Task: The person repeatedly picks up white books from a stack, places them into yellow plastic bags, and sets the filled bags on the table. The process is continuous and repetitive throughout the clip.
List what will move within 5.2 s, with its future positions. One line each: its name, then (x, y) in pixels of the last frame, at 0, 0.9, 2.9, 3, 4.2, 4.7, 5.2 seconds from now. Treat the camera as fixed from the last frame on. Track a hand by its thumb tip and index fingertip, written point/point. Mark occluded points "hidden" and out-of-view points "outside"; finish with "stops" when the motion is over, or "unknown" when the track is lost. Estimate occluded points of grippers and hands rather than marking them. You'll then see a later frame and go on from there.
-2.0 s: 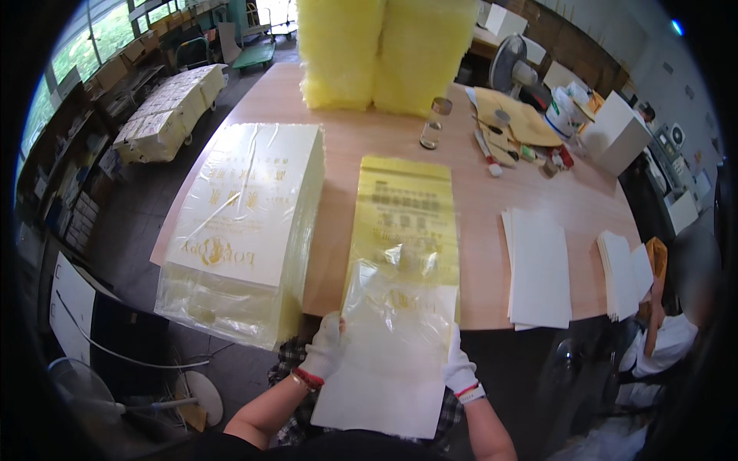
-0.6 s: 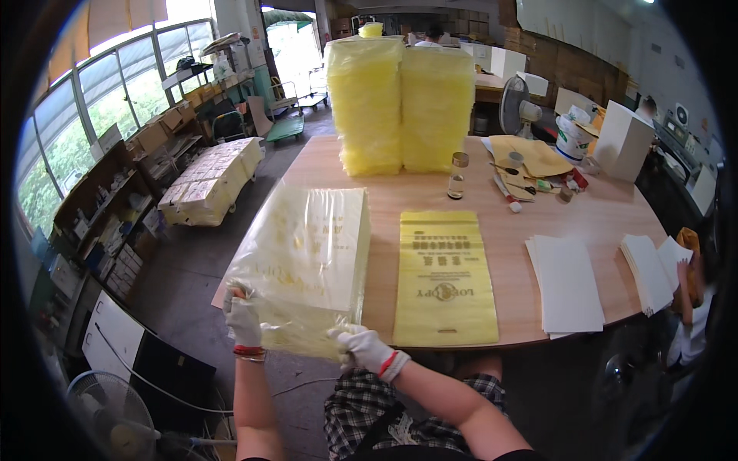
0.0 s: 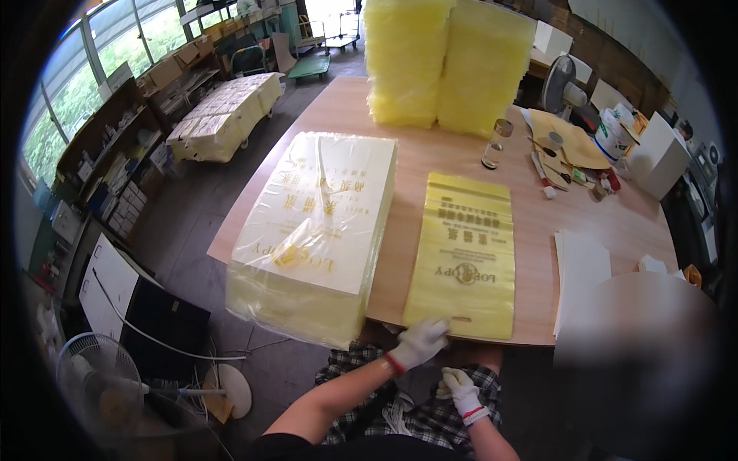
white paper booklet: (583, 267) (583, 267) (553, 333) (554, 334) (439, 357) (453, 341) (469, 313)
yellow printed plastic bag: (465, 254) (465, 252) (478, 260) (474, 259) (459, 292) (448, 347) (464, 325)
left hand: (441, 338)/(441, 330) (455, 254)/(458, 256) (469, 306)/(471, 275) (461, 285)/(459, 256) (395, 340)/(391, 332) (381, 400)/(383, 387) (423, 371)/(424, 373)
right hand: (444, 375)/(441, 370) (499, 323)/(507, 317) (519, 377)/(523, 367) (524, 381)/(528, 369) (485, 373)/(505, 340) (465, 427)/(472, 406) (477, 363)/(471, 352)

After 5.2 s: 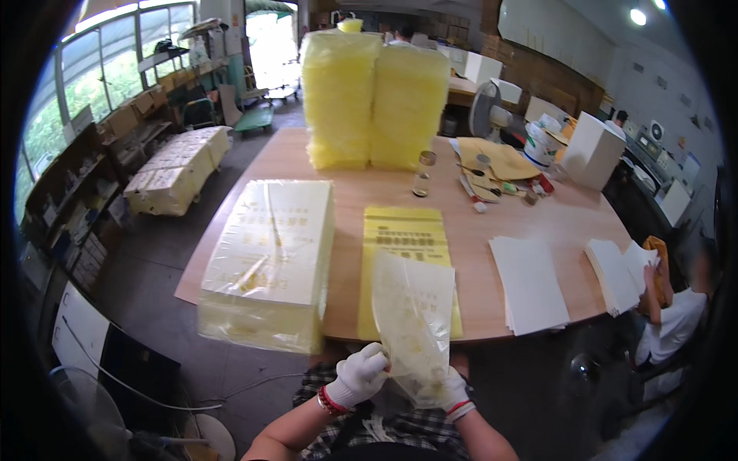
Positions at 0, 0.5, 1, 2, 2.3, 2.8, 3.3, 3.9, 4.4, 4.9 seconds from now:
white paper booklet: (415, 317) (271, 236) stops
yellow printed plastic bag: (413, 328) (267, 253) stops
white paper booklet: (530, 284) (530, 284) (530, 284) (530, 284) (530, 284) (532, 283) (495, 340) (493, 328) (437, 332) (407, 354)
yellow printed plastic bag: (406, 247) (406, 247) (404, 267) (406, 271) (410, 270) (408, 274) (408, 274) (408, 274) (423, 285) (416, 285)
left hand: (381, 368)/(381, 369) (205, 306)/(205, 305) (405, 337)/(402, 331) (408, 281)/(412, 276) (412, 286)/(414, 267) (410, 327)/(416, 320) (460, 361)/(463, 354) (434, 314)/(435, 277) (455, 349)/(463, 324) (372, 320)/(368, 305)
right hand: (438, 366)/(431, 358) (298, 331)/(292, 331) (410, 384)/(406, 381) (413, 313)/(424, 299) (394, 331)/(396, 317) (519, 330)/(532, 312) (500, 365)/(499, 361) (482, 362)/(490, 352) (450, 360)/(460, 345) (458, 335)/(469, 306)

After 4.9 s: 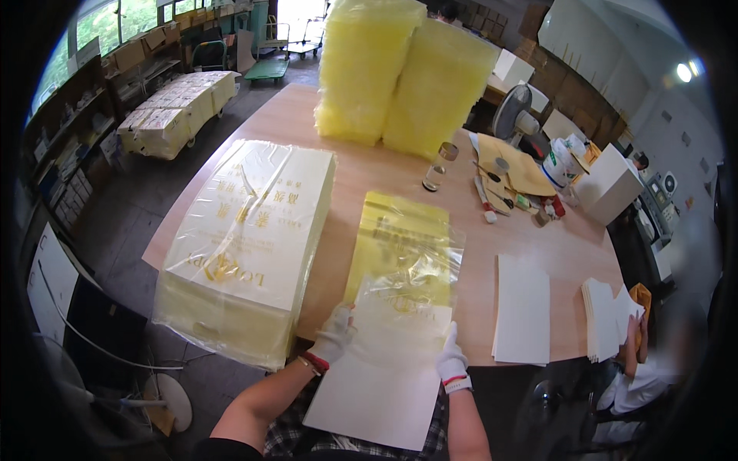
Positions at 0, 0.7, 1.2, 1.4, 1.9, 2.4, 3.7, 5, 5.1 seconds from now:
white paper booklet: (384, 366) (383, 380) (409, 344) (350, 269) (255, 217) stops
yellow printed plastic bag: (406, 288) (378, 383) (403, 353) (343, 289) (248, 232) stops
white paper booklet: (524, 309) (524, 309) (524, 309) (524, 309) (524, 309) (524, 309) (524, 309) (458, 371) (455, 359)
yellow printed plastic bag: (401, 236) (401, 236) (401, 236) (401, 236) (401, 236) (400, 275) (406, 284) stops
left hand: (353, 324)/(351, 307) (326, 438)/(334, 424) (362, 403)/(363, 404) (282, 378)/(278, 387) (203, 342)/(204, 339) (394, 337)/(393, 331) (398, 331)/(405, 302) (429, 396)/(424, 374) (427, 420)/(437, 386)
right hand: (440, 353)/(459, 324) (406, 454)/(418, 433) (418, 398)/(411, 387) (388, 351)/(382, 334) (313, 358)/(307, 350) (393, 399)/(388, 394) (425, 368)/(417, 361) (487, 391)/(477, 385) (455, 386)/(448, 377)

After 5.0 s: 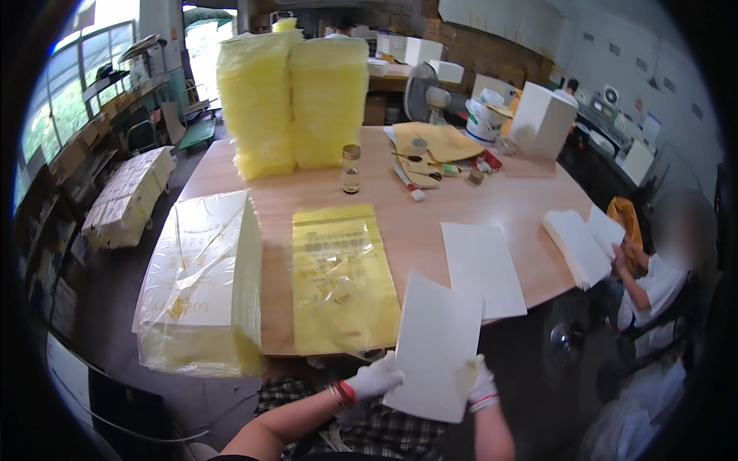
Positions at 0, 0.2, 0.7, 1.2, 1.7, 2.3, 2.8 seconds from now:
white paper booklet: (436, 348) (426, 337) (415, 366) (353, 364) (351, 378) (348, 343) (340, 312)
yellow printed plastic bag: (343, 280) (343, 280) (339, 283) (342, 289) (355, 318) (351, 349) (343, 324)
left hand: (405, 379)/(398, 360) (415, 403)/(412, 367) (374, 331)/(366, 319) (353, 364)/(353, 355) (309, 374)/(302, 371) (310, 419)/(310, 411) (301, 385)/(300, 387)
right hand: (472, 358)/(461, 356) (431, 363)/(424, 356) (422, 386)/(428, 369) (396, 338)/(403, 319) (403, 385)/(412, 349) (407, 417)/(418, 389) (375, 359)/(369, 351)

